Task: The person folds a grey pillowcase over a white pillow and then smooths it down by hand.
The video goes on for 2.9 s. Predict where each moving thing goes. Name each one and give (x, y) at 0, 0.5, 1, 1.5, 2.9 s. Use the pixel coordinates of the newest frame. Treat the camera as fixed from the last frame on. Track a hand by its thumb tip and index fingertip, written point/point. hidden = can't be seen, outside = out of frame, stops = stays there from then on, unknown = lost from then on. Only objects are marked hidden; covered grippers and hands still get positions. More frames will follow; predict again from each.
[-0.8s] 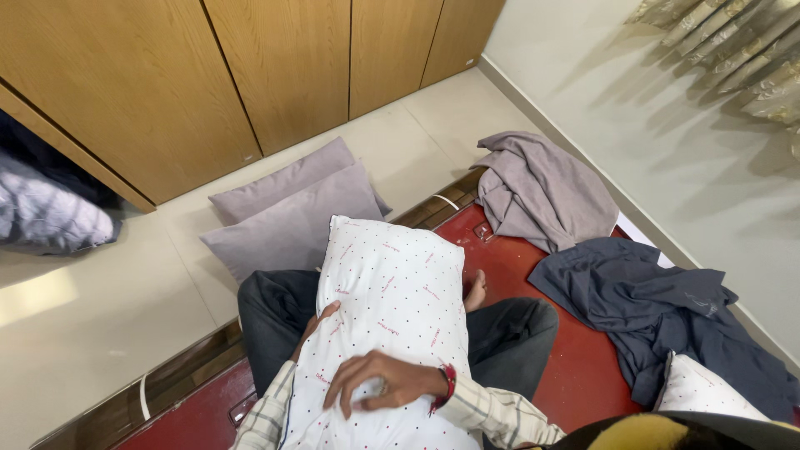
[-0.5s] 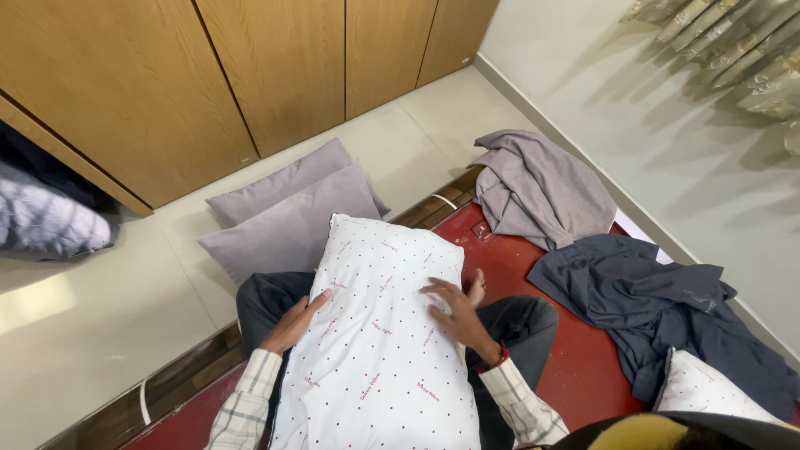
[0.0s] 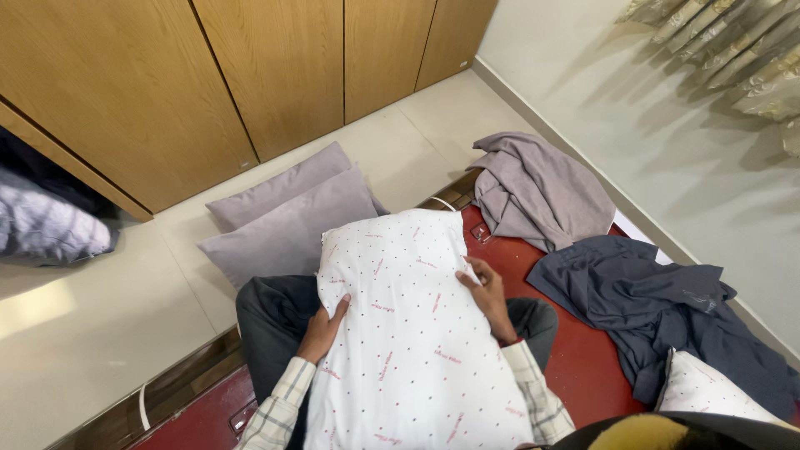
left hand: (349, 298)/(340, 303) (361, 311)/(325, 286) (407, 259)/(405, 237) (402, 251)/(379, 226) (356, 240)/(349, 246)
right hand: (458, 276)/(463, 261) (467, 296)/(470, 285) (406, 252)/(406, 229) (425, 245)/(438, 228) (453, 243)/(469, 255)

